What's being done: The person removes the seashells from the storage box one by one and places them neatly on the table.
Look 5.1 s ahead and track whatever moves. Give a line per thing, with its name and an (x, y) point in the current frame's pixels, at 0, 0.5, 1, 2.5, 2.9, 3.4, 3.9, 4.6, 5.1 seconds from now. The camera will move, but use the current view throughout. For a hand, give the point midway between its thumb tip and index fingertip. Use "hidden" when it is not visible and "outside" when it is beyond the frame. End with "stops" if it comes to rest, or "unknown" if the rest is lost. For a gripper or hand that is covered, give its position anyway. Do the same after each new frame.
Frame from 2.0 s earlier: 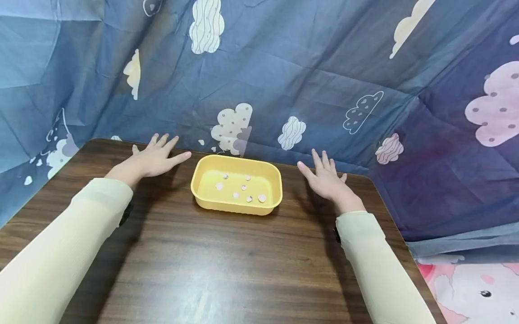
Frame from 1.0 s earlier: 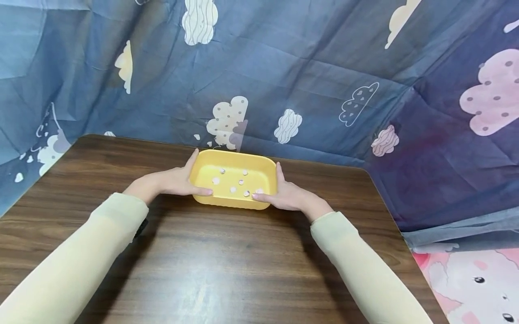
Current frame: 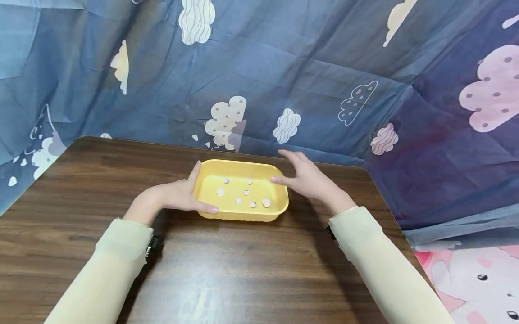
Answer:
white seashell: (221, 192) (221, 192) (221, 192) (221, 192) (219, 192) (223, 175) (223, 205) (211, 248) (208, 251)
right hand: (282, 166) (266, 196) (271, 203) (226, 191) (227, 194) (231, 179) (230, 210) (218, 252) (218, 256)

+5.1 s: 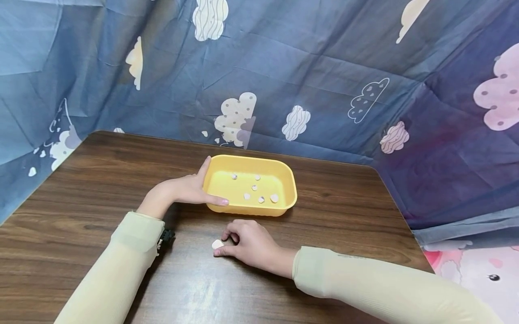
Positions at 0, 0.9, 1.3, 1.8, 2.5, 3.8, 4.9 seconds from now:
white seashell: (217, 244) (209, 242) (200, 237) stops
right hand: (227, 249) (217, 243) (207, 237) (204, 238) (237, 183) (253, 193) (253, 198)

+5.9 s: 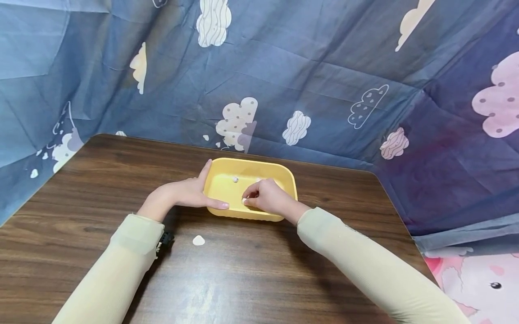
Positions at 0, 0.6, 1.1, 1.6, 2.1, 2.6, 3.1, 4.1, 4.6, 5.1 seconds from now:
small white seashell: (245, 201) (244, 201) (247, 187) (227, 210) (219, 235) (214, 238) stops
right hand: (251, 203) (250, 203) (253, 188) (233, 212) (223, 237) stops

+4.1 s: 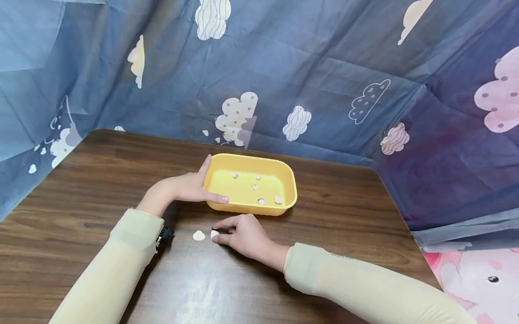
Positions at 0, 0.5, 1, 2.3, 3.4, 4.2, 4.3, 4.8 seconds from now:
white seashell: (278, 200) (278, 200) (278, 200) (278, 200) (278, 200) (278, 200) (278, 200) (212, 193)
left hand: (225, 176) (226, 175) (226, 175) (226, 175) (226, 175) (224, 162) stops
right hand: (220, 235) (221, 233) (221, 231) (225, 230) (254, 175) (233, 182) (227, 186) (223, 193)

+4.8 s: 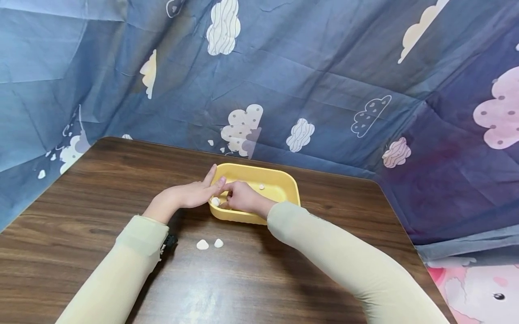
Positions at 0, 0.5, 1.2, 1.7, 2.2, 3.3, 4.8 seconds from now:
white seashell: (216, 202) (219, 196) (246, 166) (245, 194) (239, 237) (235, 242) (235, 247)
left hand: (229, 171) (229, 172) (230, 185) stops
right hand: (226, 203) (226, 199) (254, 169) (252, 198) (247, 244) (243, 248) (247, 253)

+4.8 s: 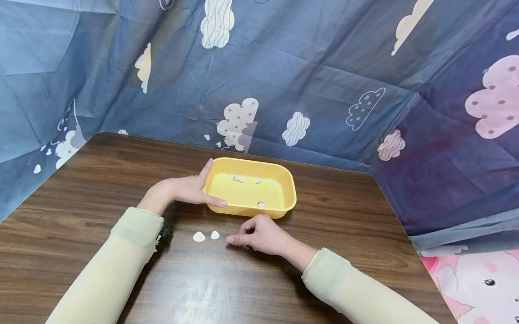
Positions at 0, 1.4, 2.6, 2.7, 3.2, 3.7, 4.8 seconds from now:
right hand: (243, 244) (243, 238) (242, 239) (242, 237) (242, 238) (241, 237) (249, 230)

